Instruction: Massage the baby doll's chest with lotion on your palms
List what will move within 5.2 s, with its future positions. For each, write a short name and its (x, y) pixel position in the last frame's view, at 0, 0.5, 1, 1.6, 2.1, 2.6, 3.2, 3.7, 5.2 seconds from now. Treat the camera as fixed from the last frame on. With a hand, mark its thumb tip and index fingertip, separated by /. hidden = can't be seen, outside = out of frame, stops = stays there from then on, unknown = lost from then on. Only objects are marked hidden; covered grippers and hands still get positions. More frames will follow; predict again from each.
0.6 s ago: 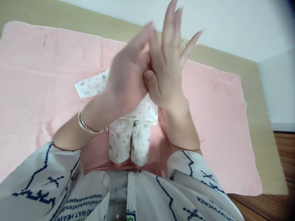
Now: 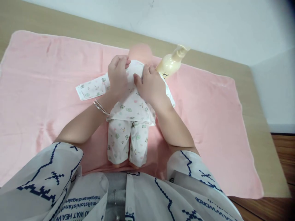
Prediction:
left hand: (124, 60)/(129, 60) (124, 64)/(130, 65) (127, 58)/(131, 67) (130, 68)/(133, 68) (138, 78)/(132, 71) (139, 79)/(136, 77) (141, 81)/(138, 78) (138, 80)/(140, 75) (138, 82)/(136, 71)
right hand: (134, 76)/(137, 66) (133, 80)/(138, 67) (139, 77)/(145, 70) (140, 77)/(144, 73) (141, 75)/(143, 67) (140, 82)/(143, 72) (140, 82)/(141, 74) (139, 82)/(143, 71) (139, 80)/(140, 71)

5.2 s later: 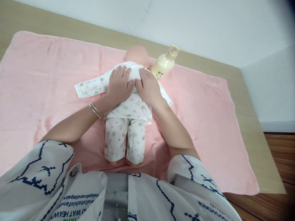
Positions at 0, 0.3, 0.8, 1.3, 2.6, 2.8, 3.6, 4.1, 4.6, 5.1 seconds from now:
left hand: (135, 80)/(133, 70) (132, 80)/(134, 79) (133, 79)/(134, 73) (132, 81)/(132, 67) (131, 79)/(132, 72) (131, 78)/(131, 68) (132, 77)/(131, 71) (133, 79)/(133, 71) (132, 79)/(132, 72) (133, 80)/(134, 71)
right hand: (136, 78)/(137, 70) (135, 80)/(136, 79) (135, 78)/(136, 71) (135, 79)/(137, 69) (134, 81)/(134, 70) stops

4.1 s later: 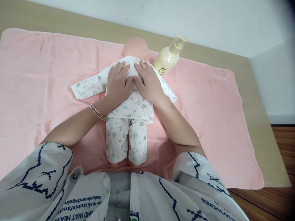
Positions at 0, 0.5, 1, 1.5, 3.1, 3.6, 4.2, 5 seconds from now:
left hand: (133, 77)/(133, 68) (132, 78)/(132, 69) (133, 78)/(134, 68) (128, 75)/(127, 66) (124, 77)/(129, 67) (124, 78)/(129, 67) (126, 77)/(131, 67) (127, 78)/(131, 67)

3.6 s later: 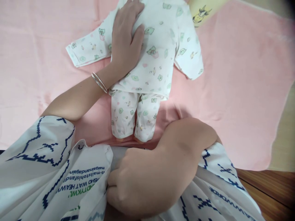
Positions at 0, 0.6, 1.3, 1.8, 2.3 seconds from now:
left hand: (133, 32)/(143, 8) (137, 30)/(147, 9) (138, 32)/(145, 11) (137, 30)/(145, 12) outside

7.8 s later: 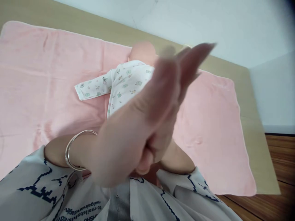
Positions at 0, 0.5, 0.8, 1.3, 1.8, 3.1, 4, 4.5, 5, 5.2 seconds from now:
baby doll in white patterned pajamas: (129, 93) (129, 93) (129, 93) (129, 93) (134, 104) stops

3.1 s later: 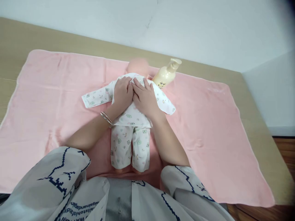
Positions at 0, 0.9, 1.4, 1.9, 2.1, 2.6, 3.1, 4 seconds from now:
left hand: (131, 80)/(133, 80) (134, 89)/(135, 81) (136, 89)/(134, 80) (137, 90)/(135, 81) (137, 91)/(137, 85) (138, 91)/(137, 85) (138, 90)/(135, 83) (134, 90)/(133, 85)
right hand: (134, 92)/(130, 83) (137, 91)/(139, 79) (138, 90)/(139, 79) (139, 91)/(139, 80) (138, 94)/(139, 84) stops

